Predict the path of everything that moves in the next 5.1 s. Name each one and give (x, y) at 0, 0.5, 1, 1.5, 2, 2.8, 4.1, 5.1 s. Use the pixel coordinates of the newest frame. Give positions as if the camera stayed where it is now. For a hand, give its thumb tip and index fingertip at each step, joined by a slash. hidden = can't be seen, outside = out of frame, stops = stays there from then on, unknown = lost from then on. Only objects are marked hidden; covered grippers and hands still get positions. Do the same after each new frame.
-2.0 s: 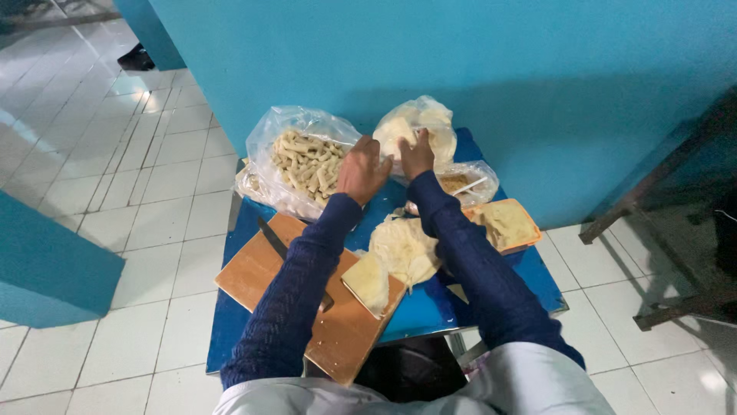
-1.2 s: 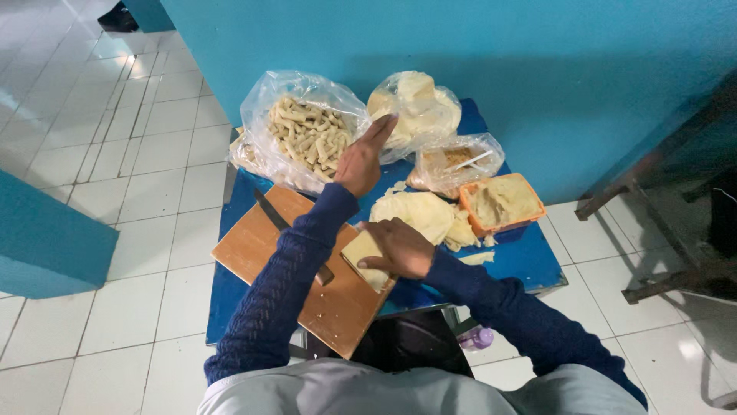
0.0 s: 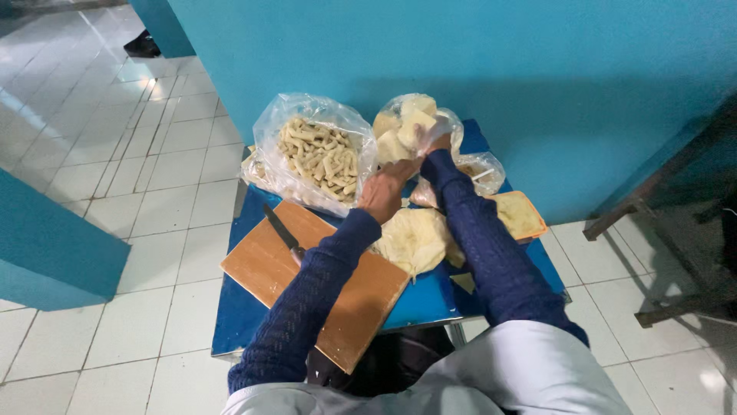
clear plastic bag of brown filling: (477, 174) (477, 174) (450, 182) (463, 181) (456, 186) (461, 179) stops
stack of round pastry wrappers: (412, 240) (412, 240) (412, 240) (412, 240) (412, 240) (402, 259) (339, 321) (326, 318)
wooden cutting board: (316, 284) (316, 284) (316, 284) (316, 284) (316, 284) (317, 269) (296, 286) (296, 286)
left hand: (399, 180)/(433, 144) (408, 175)/(410, 164) (413, 174)/(416, 165) (441, 207)/(433, 192) (434, 214)/(465, 201) (388, 332)/(381, 284) (405, 299)/(381, 264) (372, 286)/(358, 264)
right hand: (393, 111)/(408, 98) (436, 143)/(438, 137) (443, 142)/(437, 141) (470, 136)/(467, 138) (466, 157)/(454, 158) (423, 252)/(407, 235) (400, 256)/(390, 235) (384, 282)/(384, 278)

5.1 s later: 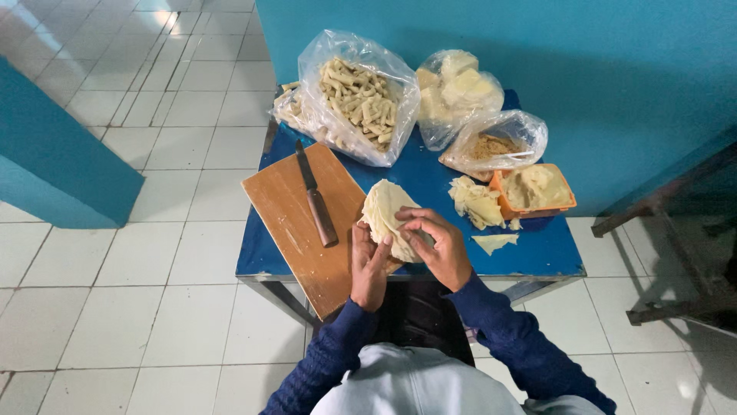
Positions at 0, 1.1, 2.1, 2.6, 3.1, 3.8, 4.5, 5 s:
stack of round pastry wrappers: (391, 218) (393, 220) (388, 221) (381, 214) (369, 220) (358, 230) (242, 272) (295, 298)
thin round pastry wrapper: hidden hidden hidden hidden hidden (372, 221) (363, 217) (367, 244)
left hand: (390, 237)/(378, 215) (394, 238)/(383, 215) (379, 237)/(370, 216) (377, 243)/(366, 225) (361, 242)/(350, 217) (340, 243)/(335, 229) (211, 272)/(225, 239) (269, 283)/(285, 255)
right hand: (403, 235)/(403, 231) (402, 234)/(404, 232) (394, 229)/(398, 230) (374, 233)/(392, 219) (386, 206)/(388, 202) (380, 192)/(383, 194) (355, 205)/(351, 201) (358, 208)/(362, 206)

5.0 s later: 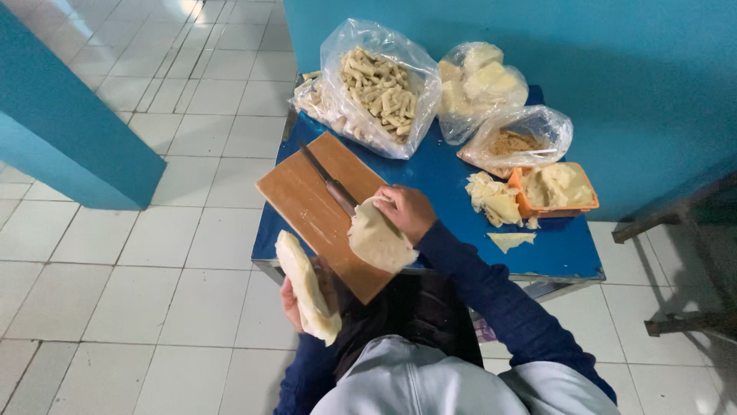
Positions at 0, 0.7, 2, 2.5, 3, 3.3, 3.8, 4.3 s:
stack of round pastry wrappers: (306, 286) (241, 215) (280, 252) (292, 239) (338, 204) (356, 199) (364, 210) (333, 227)
wooden cutting board: (334, 216) (356, 214) (359, 219) stops
knife with wooden handle: (330, 182) (321, 179) (462, 210) stops
thin round pastry wrapper: (380, 236) (390, 221) (411, 217) (401, 230) (424, 219) stops
thin round pastry wrapper: hidden hidden hidden hidden hidden hidden (374, 188) (401, 187)
left hand: (282, 270)/(298, 243) (203, 211)/(225, 181) (235, 263)/(251, 238) (246, 258)/(259, 232) (294, 229)/(317, 199) (318, 218)/(341, 190) (348, 225)/(348, 201) (300, 240)/(303, 210)
right hand: (373, 200)/(377, 198) (298, 174)/(305, 154) (390, 241)/(392, 237) (419, 204)/(413, 200) (357, 237)/(356, 217) (360, 219)/(363, 213) (372, 200)/(377, 186) (423, 142)/(409, 152)

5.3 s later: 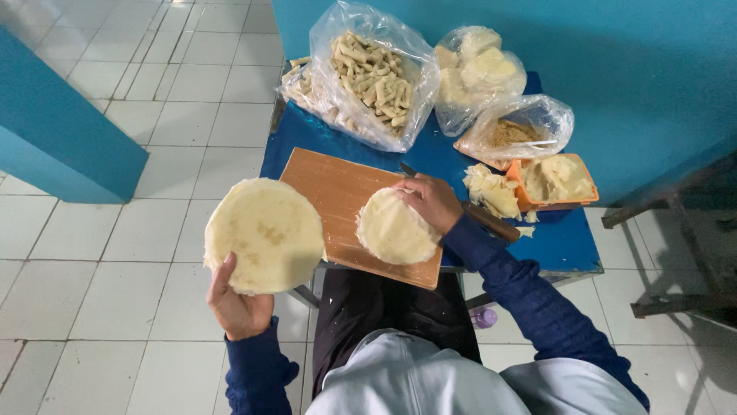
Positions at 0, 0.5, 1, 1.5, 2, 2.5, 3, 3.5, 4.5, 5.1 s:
stack of round pastry wrappers: (264, 236) (301, 210) (306, 209) (310, 211) (312, 212) (310, 211) (311, 211) (309, 206) (301, 201) (302, 198)
left hand: (230, 259)/(228, 228) (277, 243)/(274, 206) (306, 231)/(284, 204) (300, 225)/(296, 219) (304, 228)/(296, 219) (291, 226)/(292, 217) (289, 226)/(294, 214) (276, 214)/(291, 202) (303, 220)/(283, 192) (326, 227)/(309, 215)
right hand: (398, 196)/(395, 191) (316, 203)/(317, 193) (322, 208)/(319, 207) (316, 217)/(317, 214) (319, 220)/(317, 220) (312, 236)/(317, 229) (320, 227)/(315, 224) (313, 233)/(313, 226) (319, 216)/(314, 210) (326, 208)/(323, 208)

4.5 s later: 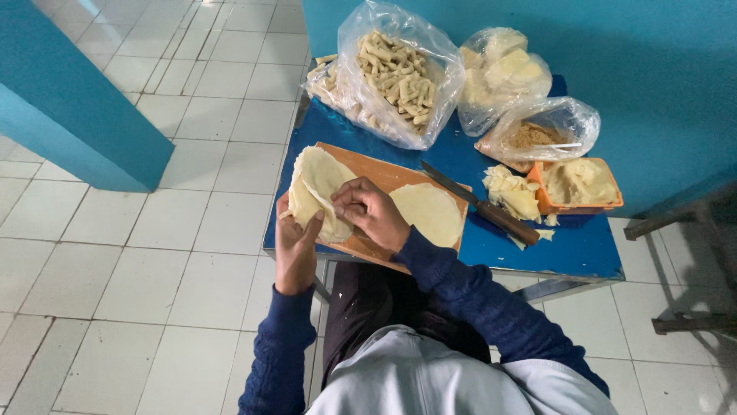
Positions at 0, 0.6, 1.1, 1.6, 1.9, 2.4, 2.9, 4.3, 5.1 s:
stack of round pastry wrappers: (320, 195) (321, 191) (321, 190) (315, 197) (318, 203) (322, 203) (324, 202) (330, 219) (318, 226)
left hand: (321, 213)/(303, 184) (343, 220)/(328, 208) (331, 211)/(324, 204) (331, 212)/(326, 208) (338, 213)/(331, 214) (347, 219)/(342, 213) (345, 222)/(342, 217) (298, 227)/(299, 226) (303, 213)/(297, 203)
right hand: (337, 210)/(333, 204) (344, 202)/(341, 203) (345, 211)/(347, 203) (345, 207)/(342, 201) (345, 228)/(345, 210) (358, 218)/(358, 204) (361, 213)/(357, 216) (340, 202)/(345, 201) (314, 217)/(328, 211)

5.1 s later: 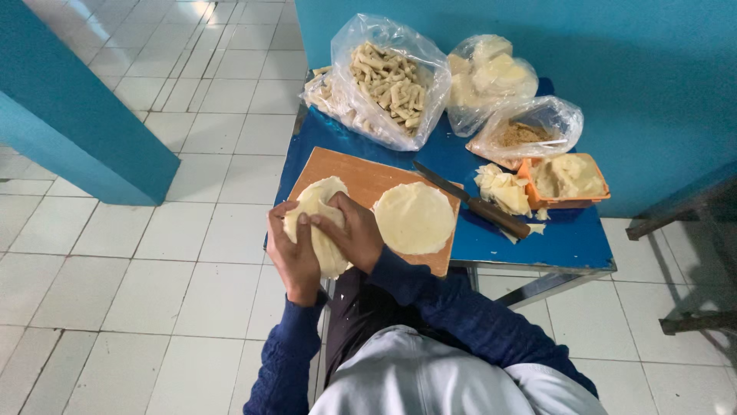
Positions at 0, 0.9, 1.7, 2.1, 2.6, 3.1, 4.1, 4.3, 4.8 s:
stack of round pastry wrappers: (317, 227) (316, 216) (300, 231) (304, 233) (320, 222) (319, 223) (323, 221) (325, 220) (320, 209)
thin round pastry wrapper: (327, 203) (379, 203) (408, 219) (410, 220) stops
left hand: (302, 215)/(296, 206) (267, 224)/(257, 218) (259, 230)/(275, 211) (254, 242)/(276, 214) (295, 226)/(301, 213) (327, 236)/(302, 214) (333, 243)/(301, 204) (328, 245)/(297, 206) (337, 225)/(321, 223)
right hand: (313, 219)/(327, 213) (374, 181)/(367, 174) (400, 190)/(407, 181) (410, 190)/(411, 179) (337, 236)/(338, 230) (344, 235)/(340, 237) (362, 223)/(357, 227) (363, 215)/(356, 217) (334, 214)/(333, 213)

